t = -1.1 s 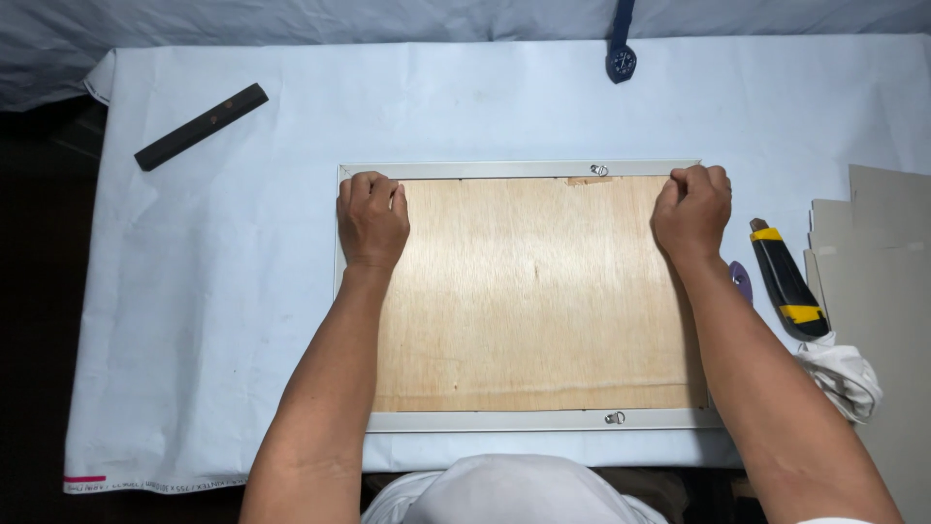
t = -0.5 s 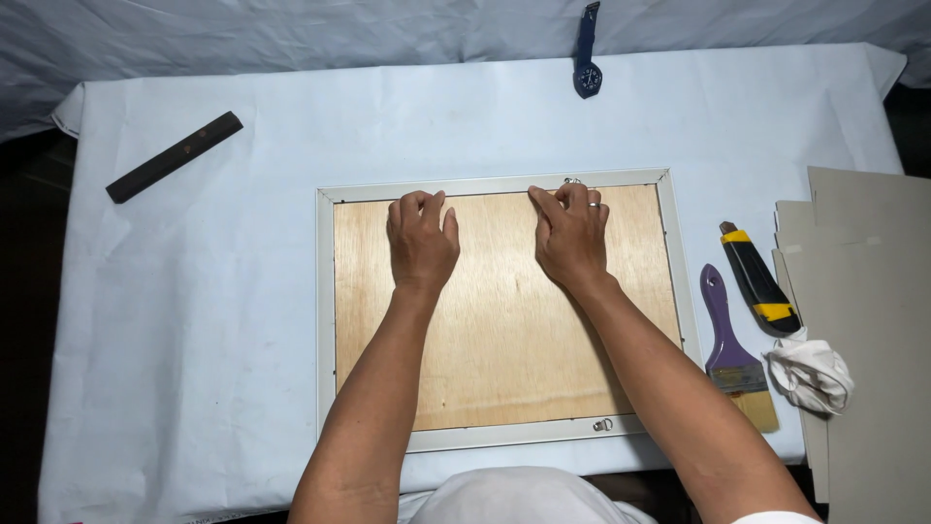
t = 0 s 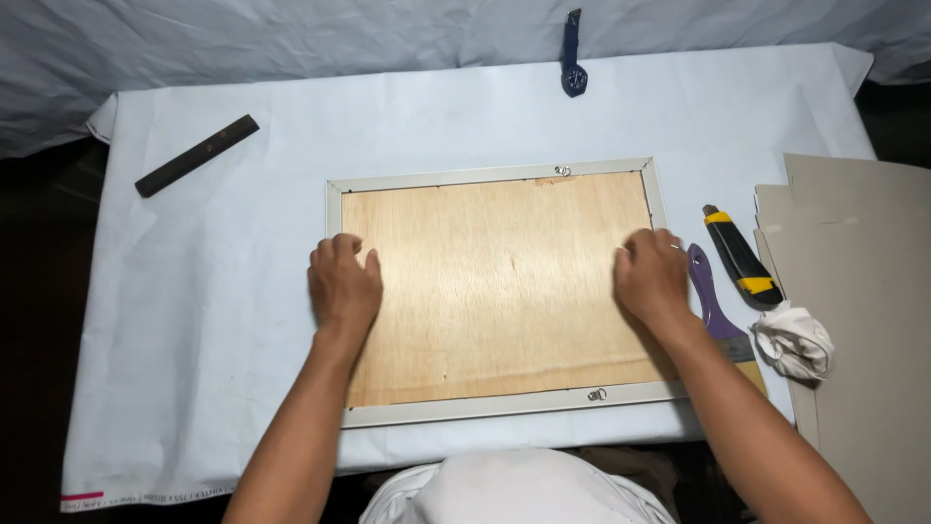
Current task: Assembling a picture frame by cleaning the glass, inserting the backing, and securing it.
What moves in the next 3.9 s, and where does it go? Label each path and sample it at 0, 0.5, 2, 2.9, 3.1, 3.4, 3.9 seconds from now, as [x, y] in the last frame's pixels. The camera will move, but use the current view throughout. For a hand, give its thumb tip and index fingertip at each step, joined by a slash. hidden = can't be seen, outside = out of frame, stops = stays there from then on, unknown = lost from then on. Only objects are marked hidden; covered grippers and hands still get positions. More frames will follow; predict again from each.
left hand: [369, 255]/[360, 249] [344, 246]/[332, 252] [353, 352]/[349, 355] [466, 411]/[461, 377] [472, 405]/[466, 399] [470, 391]/[462, 394] [361, 284]/[326, 281]
right hand: [620, 255]/[628, 252] [656, 227]/[663, 234] [671, 335]/[678, 340] [567, 387]/[571, 384] [565, 390]/[571, 392] [562, 384]/[570, 386] [631, 263]/[669, 247]

